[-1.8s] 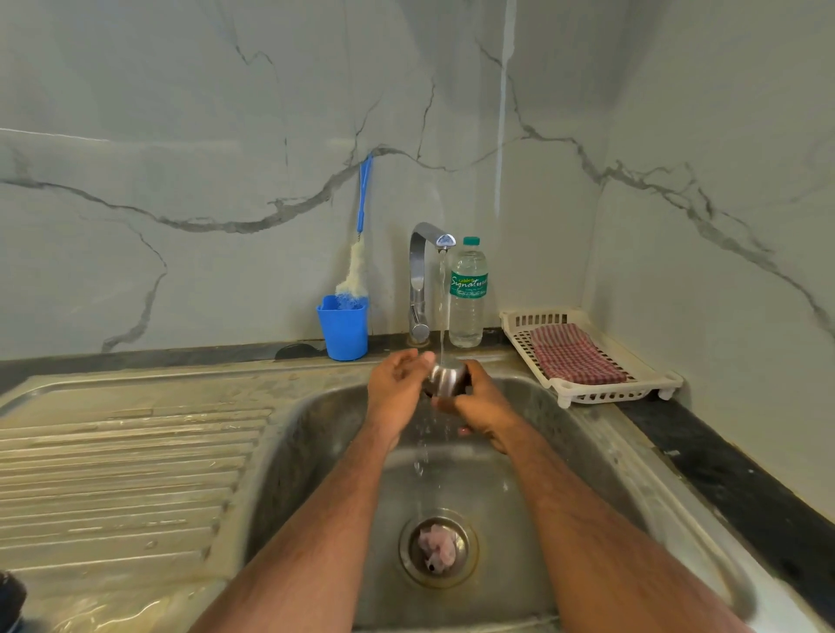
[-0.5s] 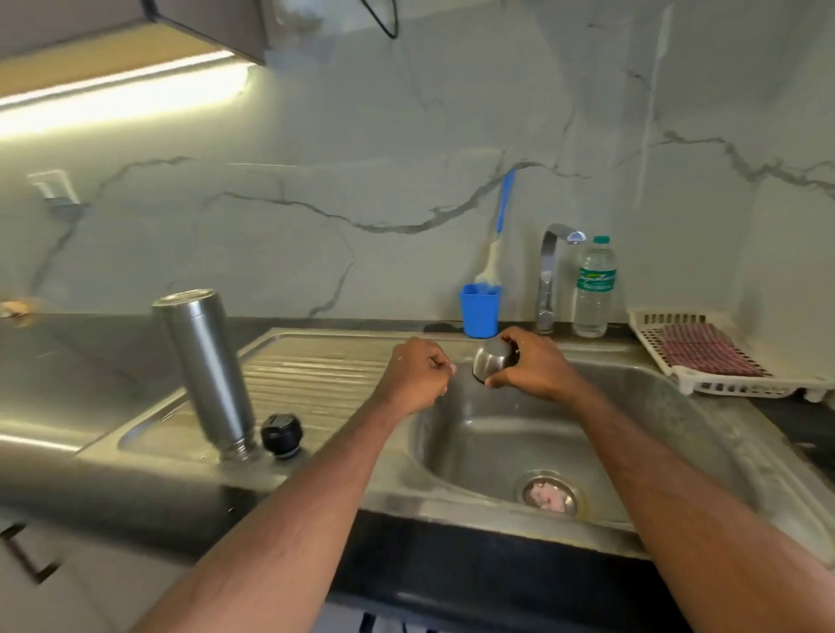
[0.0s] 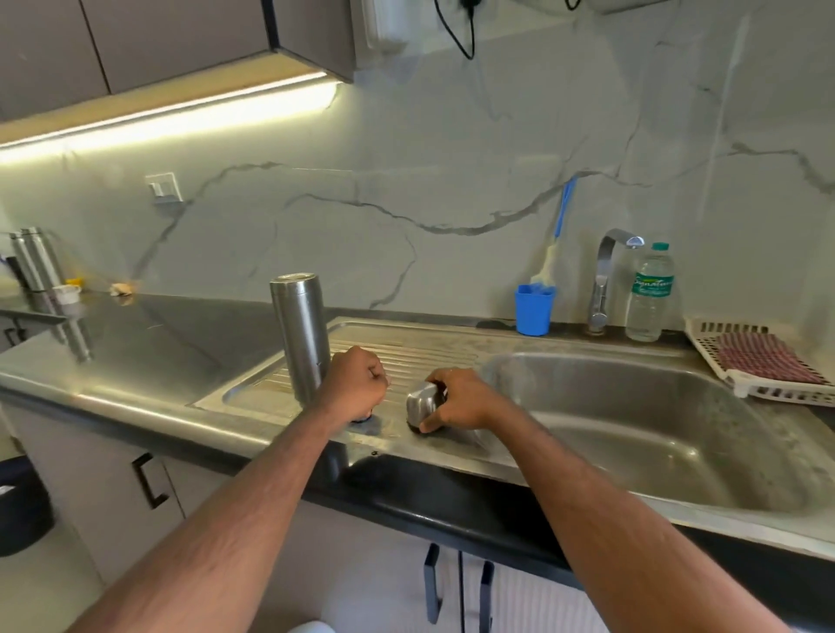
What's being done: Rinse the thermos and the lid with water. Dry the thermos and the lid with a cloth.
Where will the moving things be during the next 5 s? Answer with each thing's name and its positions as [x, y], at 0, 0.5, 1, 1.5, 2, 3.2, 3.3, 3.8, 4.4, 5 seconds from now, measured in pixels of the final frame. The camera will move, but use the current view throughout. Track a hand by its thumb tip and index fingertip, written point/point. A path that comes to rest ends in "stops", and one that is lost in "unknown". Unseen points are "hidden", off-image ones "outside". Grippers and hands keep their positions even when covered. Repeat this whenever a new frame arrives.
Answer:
steel thermos bottle: [303, 339] [303, 339] [303, 339] [303, 339] [303, 339] [303, 339] [304, 344] [427, 277] [561, 377] [549, 372]
red checkered cloth: [767, 356] [767, 356] [767, 356] [757, 347] [759, 329] [395, 322] [399, 321] [525, 331] [602, 343] [574, 348]
left hand: [381, 380]/[381, 391] [448, 356]/[450, 366] [648, 369]/[640, 375] [692, 371]/[693, 376] [651, 349]/[650, 355] [332, 343]/[264, 323] [339, 339]/[277, 317] [458, 290]/[419, 259] [581, 399]/[561, 358] [573, 392]/[551, 358]
right hand: [420, 428]/[426, 383] [492, 381]/[489, 372] [741, 362]/[724, 359] [764, 376]/[782, 374] [757, 337]/[760, 325] [403, 347]/[403, 290] [406, 347]/[407, 289] [532, 357]/[539, 300] [619, 375]/[590, 325] [576, 331]/[570, 312]

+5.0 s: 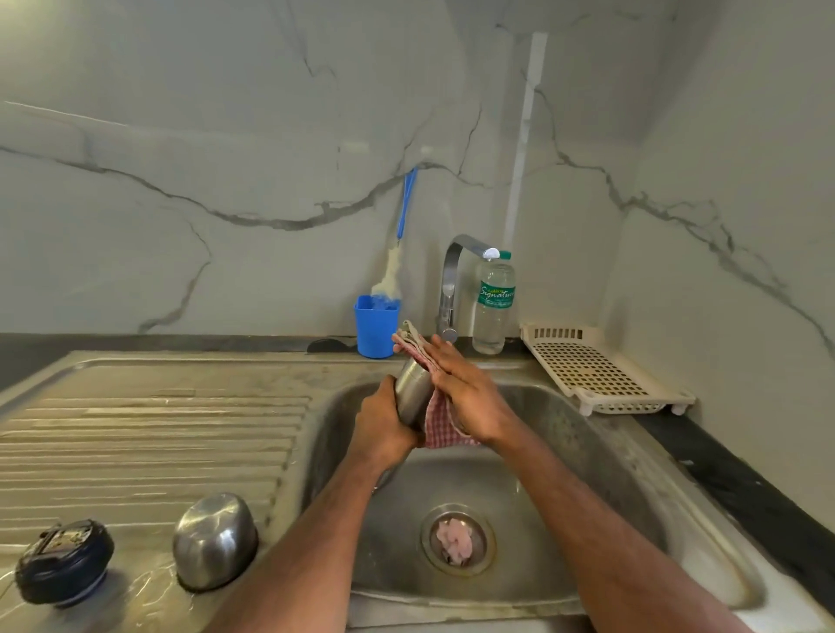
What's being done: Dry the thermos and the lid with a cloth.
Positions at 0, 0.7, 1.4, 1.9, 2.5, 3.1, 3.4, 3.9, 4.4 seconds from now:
steel thermos bottle: [403, 412] [408, 413] [413, 407] [376, 370] [375, 373] [420, 399] [404, 395] [388, 384] [422, 396]
red checkered cloth: [437, 395] [437, 403] [452, 380] [424, 414] [405, 378] [449, 383] [413, 368] [422, 394] [453, 382]
left hand: [433, 438]/[404, 394] [428, 434]/[406, 390] [453, 413]/[414, 363] [383, 349]/[365, 346] [369, 345]/[375, 344] [431, 365]/[423, 357] [400, 351]/[410, 361] [391, 343]/[378, 359] [408, 361]/[425, 368]
right hand: [434, 365]/[425, 338] [434, 369]/[430, 343] [453, 355]/[440, 337] [423, 378]/[417, 357] [402, 406]/[406, 355] [437, 361]/[431, 338] [407, 385]/[411, 344] [408, 373]/[407, 340] [449, 350]/[423, 351]

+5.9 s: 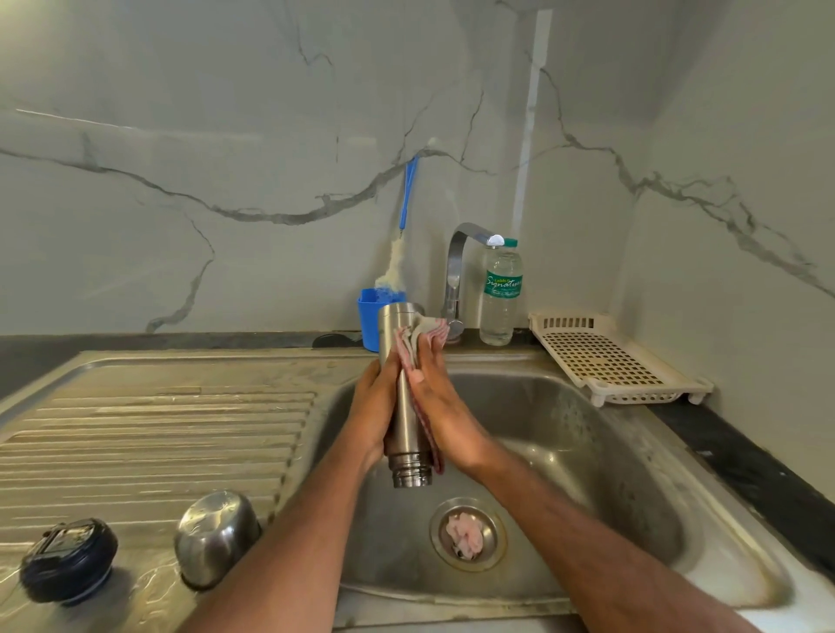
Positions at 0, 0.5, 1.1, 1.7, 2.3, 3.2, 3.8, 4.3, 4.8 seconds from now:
steel thermos bottle: [404, 393] [408, 385] [430, 395] [376, 368] [372, 334] [387, 341] [407, 354] [435, 404] [439, 416]
red checkered cloth: [420, 365] [428, 381] [466, 378] [397, 363] [452, 393] [468, 409] [474, 394] [476, 338] [458, 345]
left hand: [408, 344]/[418, 351] [404, 347]/[415, 350] [440, 353]/[432, 349] [364, 336]/[384, 348] [405, 334]/[372, 323] [413, 362]/[392, 324] [447, 381]/[407, 341] [469, 431]/[437, 370] [472, 436]/[435, 390]
right hand: [411, 369]/[423, 332] [406, 388]/[426, 338] [438, 359]/[434, 338] [385, 449]/[398, 349] [430, 388]/[443, 345] [451, 357]/[440, 361] [472, 381]/[471, 364] [478, 332]/[456, 328] [481, 347]/[456, 349]

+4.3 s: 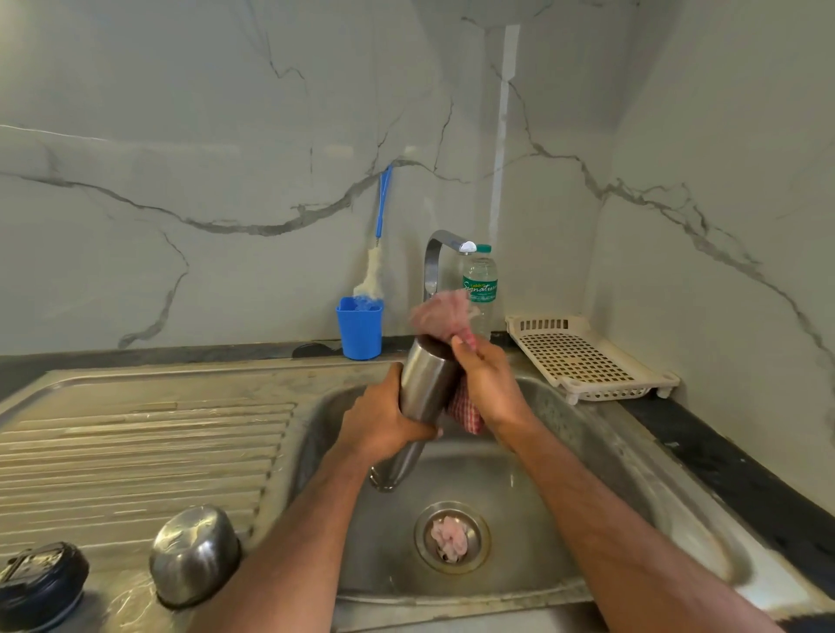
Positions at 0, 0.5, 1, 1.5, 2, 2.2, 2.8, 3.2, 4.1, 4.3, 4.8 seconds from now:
steel thermos bottle: [415, 409] [419, 420] [349, 334] [182, 317] [156, 319] [156, 320] [159, 322] [153, 324] [174, 321] stops
red checkered cloth: [451, 342] [434, 350] [414, 357] [286, 378] [262, 394] [258, 388] [251, 373] [251, 373] [256, 385] [250, 387] [235, 389]
left hand: [448, 433]/[416, 375] [451, 439]/[415, 395] [390, 338]/[337, 307] [223, 323]/[164, 289] [197, 322]/[137, 295] [197, 323]/[138, 297] [200, 336]/[140, 310] [192, 333]/[133, 307] [202, 342]/[154, 312] [199, 347]/[148, 320] [148, 377]/[123, 380]
right hand: [453, 336]/[432, 333] [457, 351]/[433, 354] [422, 341]/[409, 348] [298, 365]/[288, 354] [266, 375]/[263, 371] [267, 359]/[265, 369] [259, 344]/[251, 364] [249, 350]/[254, 352] [254, 364]/[256, 370] [247, 372]/[248, 370] [247, 385]/[237, 339]

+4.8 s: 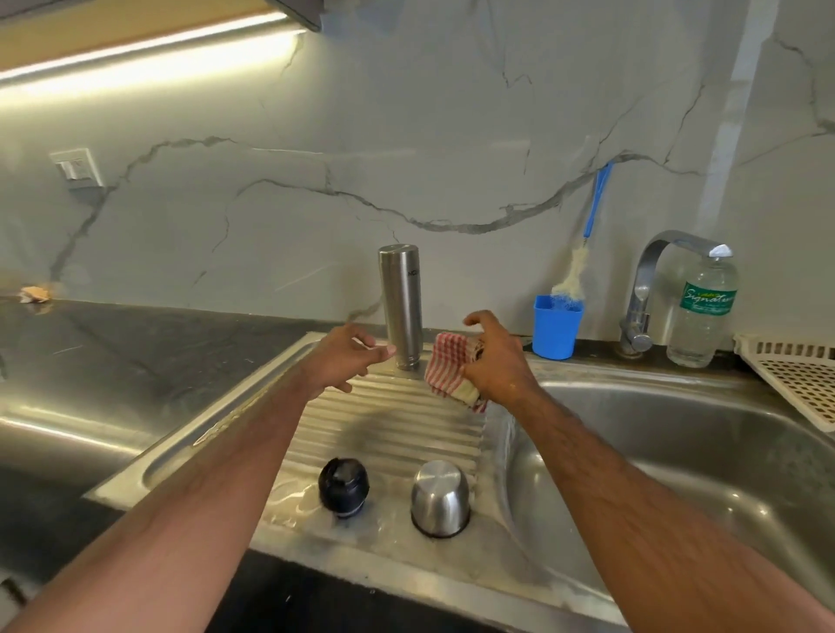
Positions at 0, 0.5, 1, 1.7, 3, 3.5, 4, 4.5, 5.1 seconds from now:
black thermos stopper lid: [343, 486] [341, 490] [463, 369] [603, 393] [577, 388] [597, 395] [623, 382] [620, 376] [593, 397]
red checkered cloth: [454, 369] [438, 389] [528, 411] [631, 380] [627, 402] [633, 393] [649, 386] [652, 374] [620, 384]
left hand: [394, 349]/[373, 348] [345, 513]/[357, 462] [469, 395]/[460, 357] [613, 389]/[607, 389] [603, 400]/[587, 370] [620, 413]/[608, 381] [627, 401]/[610, 361] [632, 396]/[616, 352] [589, 385]/[598, 392]
right hand: [464, 368]/[459, 327] [449, 377]/[445, 361] [529, 395]/[534, 384] [632, 388]/[617, 362] [622, 397]/[607, 384] [612, 398]/[610, 362] [622, 381]/[628, 354] [630, 376]/[628, 349] [616, 402]/[600, 367]

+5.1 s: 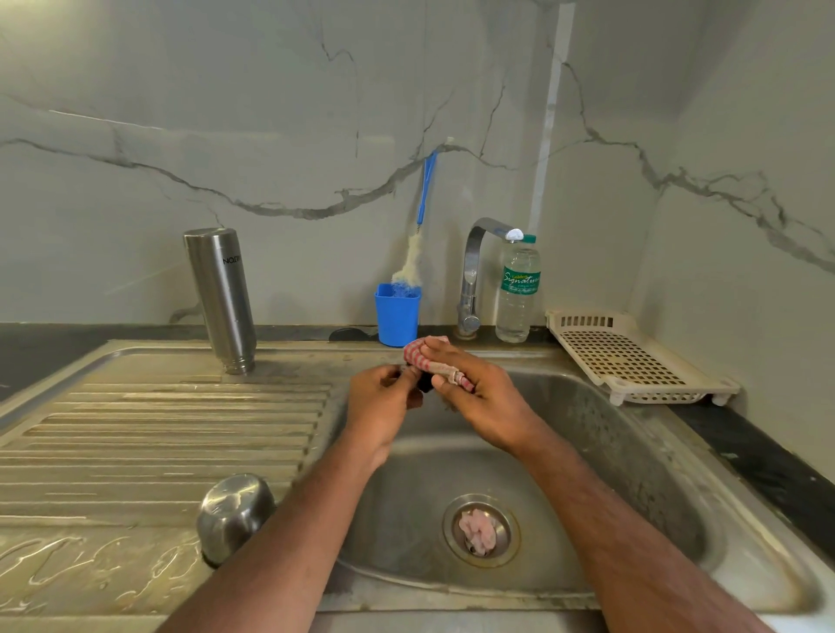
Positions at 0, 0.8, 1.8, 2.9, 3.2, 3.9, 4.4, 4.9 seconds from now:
black thermos stopper lid: [419, 378] [433, 350] [400, 355] [408, 373] [401, 365] [411, 351] [391, 358] [419, 367]
red checkered cloth: [437, 363] [459, 382] [432, 368] [442, 373] [444, 376] [444, 384] [432, 380] [456, 361]
left hand: [415, 367]/[424, 373] [427, 360]/[426, 341] [401, 357]/[407, 354] [422, 374]/[421, 357] [413, 365]/[410, 349] [418, 362]/[409, 340] [397, 354]/[405, 361] [425, 381]/[418, 354]
right hand: [434, 381]/[420, 348] [464, 349]/[437, 345] [428, 381]/[422, 339] [435, 376]/[425, 339] [439, 379]/[426, 344] [450, 367]/[436, 355] [434, 383]/[421, 347] [463, 370]/[448, 334]

